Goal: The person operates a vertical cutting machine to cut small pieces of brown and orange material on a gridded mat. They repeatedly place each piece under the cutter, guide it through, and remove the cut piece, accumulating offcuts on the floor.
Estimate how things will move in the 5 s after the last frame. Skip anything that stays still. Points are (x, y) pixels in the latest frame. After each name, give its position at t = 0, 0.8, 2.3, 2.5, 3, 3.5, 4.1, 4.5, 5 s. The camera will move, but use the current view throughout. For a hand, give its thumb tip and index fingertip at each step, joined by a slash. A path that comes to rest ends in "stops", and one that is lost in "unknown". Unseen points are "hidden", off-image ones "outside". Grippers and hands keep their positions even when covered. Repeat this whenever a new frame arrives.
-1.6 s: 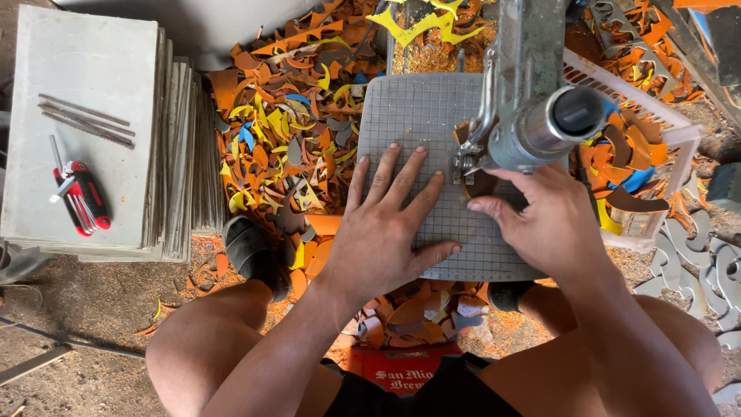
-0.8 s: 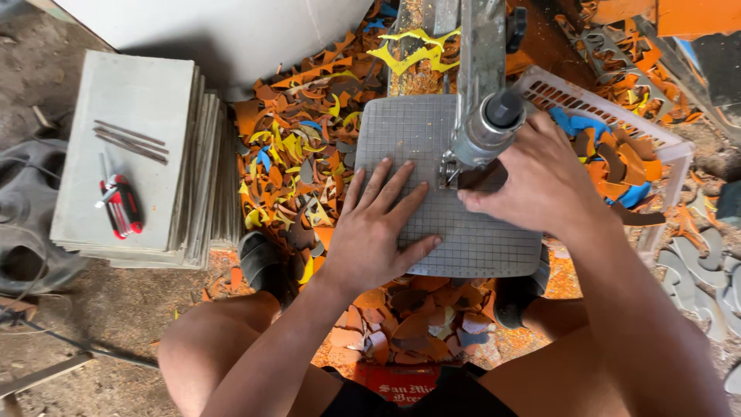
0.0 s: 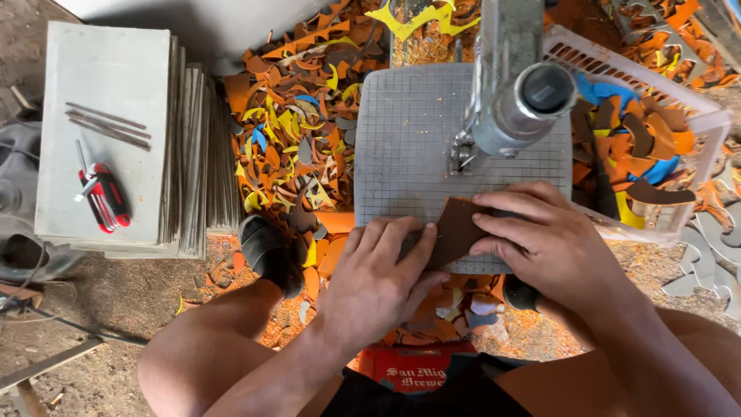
brown curved piece with orange backing: (456, 229) (459, 209) (457, 198) (459, 198) (459, 200) (459, 195) (465, 187) (467, 183) (471, 183)
left hand: (439, 279)/(430, 230) (430, 250)/(436, 217) (439, 236)/(439, 205) (439, 238)/(443, 206) (436, 242)/(444, 204) (438, 234)/(446, 202) (453, 221)/(453, 191) (466, 211)/(457, 188) (454, 246)/(438, 175)
right hand: (494, 248)/(482, 221) (491, 233)/(484, 202) (493, 217)/(485, 192) (498, 214)/(491, 188) (500, 213)/(491, 184) (493, 207)/(489, 177) (504, 186)/(496, 176) (508, 166)/(502, 147) (492, 197)/(516, 168)

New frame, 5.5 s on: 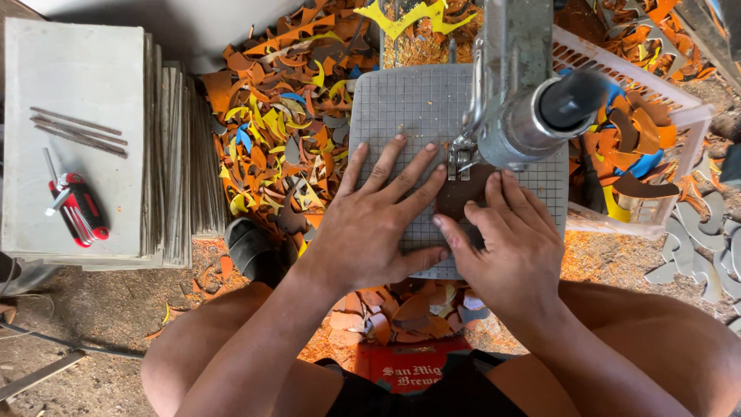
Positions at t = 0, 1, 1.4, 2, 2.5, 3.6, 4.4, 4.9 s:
brown curved piece with orange backing: (462, 190) (461, 174) (459, 162) (460, 150) (457, 139) (449, 124) (452, 93) (648, 91)
left hand: (438, 255)/(439, 170) (452, 246)/(437, 157) (459, 239)/(435, 156) (466, 232)/(433, 151) (468, 228)/(430, 147) (472, 222)/(425, 145) (427, 165)/(422, 148) (304, 149)/(263, 122)
right hand: (439, 220)/(469, 206) (450, 215)/(480, 204) (459, 212)/(497, 197) (464, 203)/(503, 187) (470, 197)/(503, 176) (500, 167)/(488, 170) (485, 117)/(474, 88) (608, 161)/(611, 152)

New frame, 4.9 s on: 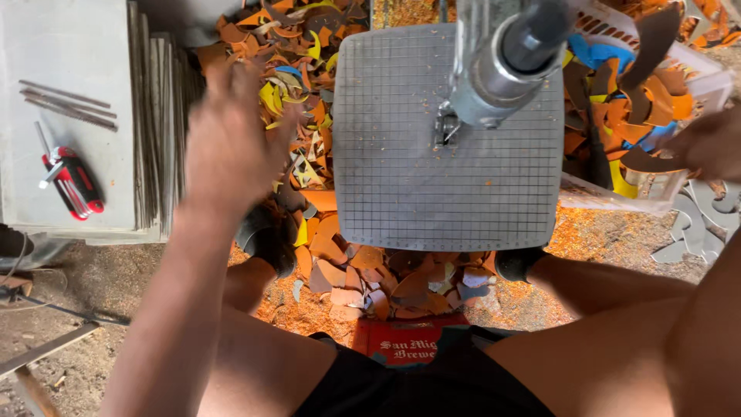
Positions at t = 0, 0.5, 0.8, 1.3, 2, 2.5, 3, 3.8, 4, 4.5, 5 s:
brown curved piece with orange backing: (653, 49) (602, 76) stops
brown curved piece with orange backing: hidden hidden hidden (543, 169) (444, 199) (441, 182) (434, 177) (440, 176) (441, 175) (447, 173) (451, 169)
left hand: (294, 113)/(252, 84) (298, 219)/(285, 197) (291, 230)/(285, 205) (335, 209)/(330, 199) (434, 250)/(422, 209) (419, 231)/(413, 194) (406, 227)/(406, 187) (422, 223)/(414, 187) (427, 220)/(417, 186) (446, 215)/(428, 181) (453, 209)/(435, 172)
right hand: (609, 129)/(613, 119) (433, 215)/(440, 207) (452, 221)/(453, 214) (555, 201)/(559, 179) (455, 215)/(468, 183) (441, 201)/(456, 176) (437, 198)/(451, 173) (442, 187)/(453, 163) (444, 182)/(455, 161) (454, 168)/(461, 157) (459, 158)/(462, 149)

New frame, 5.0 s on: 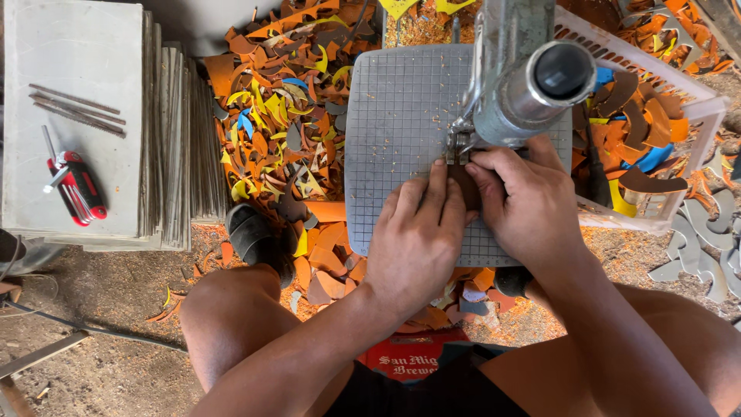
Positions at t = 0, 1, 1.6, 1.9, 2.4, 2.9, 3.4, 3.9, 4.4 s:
brown curved piece with orange backing: (465, 178) (462, 169) (461, 155) (460, 147) (456, 134) (452, 118) (449, 107) (451, 82) (506, 92)
thin brown offcut strip: hidden hidden hidden hidden hidden hidden hidden (442, 100) (439, 128)
left hand: (467, 218)/(449, 181) (412, 249)/(420, 155) (440, 235)/(439, 140) (442, 232)/(439, 137) (442, 227)/(434, 134) (442, 215)/(431, 129) (445, 200)/(430, 121) (442, 189)/(426, 108) (430, 123)/(442, 109)
right hand: (473, 168)/(477, 159) (453, 205)/(475, 184) (461, 196)/(481, 171) (465, 188)/(484, 163) (477, 178)/(483, 156) (477, 166)/(496, 147) (475, 157)/(499, 126) (507, 136)/(499, 98) (543, 105)/(539, 71)

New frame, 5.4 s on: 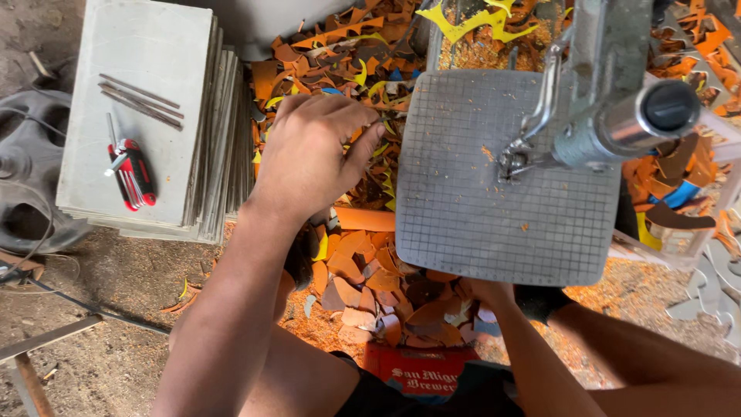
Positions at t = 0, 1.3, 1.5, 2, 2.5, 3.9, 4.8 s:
brown curved piece with orange backing: hidden (495, 213) (496, 210) (497, 209) (497, 206) (511, 199) (506, 189)
left hand: (379, 129)/(373, 117) (473, 258)/(474, 220) (474, 253)/(475, 217) (473, 247)/(476, 213) (482, 245)/(480, 214) (520, 233)/(504, 199) (485, 223)/(491, 160)
right hand: (445, 261)/(446, 253) (503, 227)/(517, 208) (503, 224)/(518, 207) (502, 221)/(518, 204) (505, 215)/(519, 198) (533, 191)/(524, 176) (499, 224)/(525, 201)

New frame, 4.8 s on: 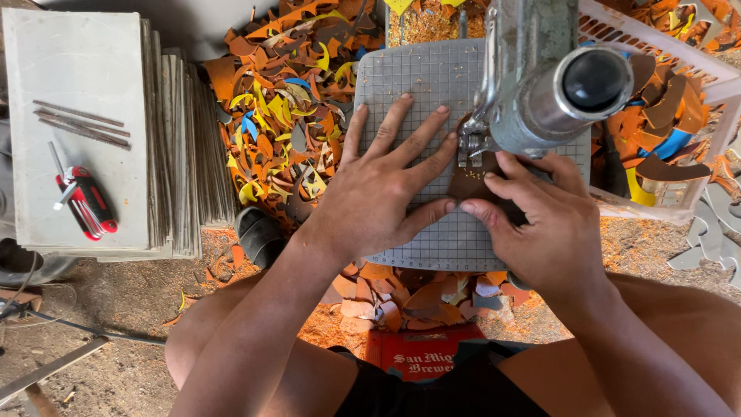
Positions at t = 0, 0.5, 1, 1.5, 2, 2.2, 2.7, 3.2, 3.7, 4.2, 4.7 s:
brown curved piece with orange backing: (472, 169) (474, 156) (471, 141) (469, 123) (464, 113) (463, 110) (460, 92) (474, 63) (668, 114) stops
thin brown offcut strip: hidden hidden hidden hidden hidden hidden hidden (451, 126) (394, 126) hidden hidden
left hand: (451, 208)/(450, 141) (455, 206)/(450, 137) (458, 203)/(447, 132) (462, 196)/(444, 127) (462, 188)/(441, 121) (461, 184)/(439, 120) (460, 179)/(435, 108) (446, 138)/(459, 125) (382, 139)/(386, 119) (295, 138)/(288, 125) (344, 161)/(341, 145)
right hand: (467, 208)/(491, 180) (477, 199)/(496, 164) (482, 187)/(496, 154) (485, 176)/(504, 147) (493, 164)/(504, 146) (489, 159)/(504, 134) (522, 127)/(521, 112) (521, 88)/(538, 68) (529, 212)/(568, 213) (446, 266)/(461, 263) (489, 354)/(461, 336)

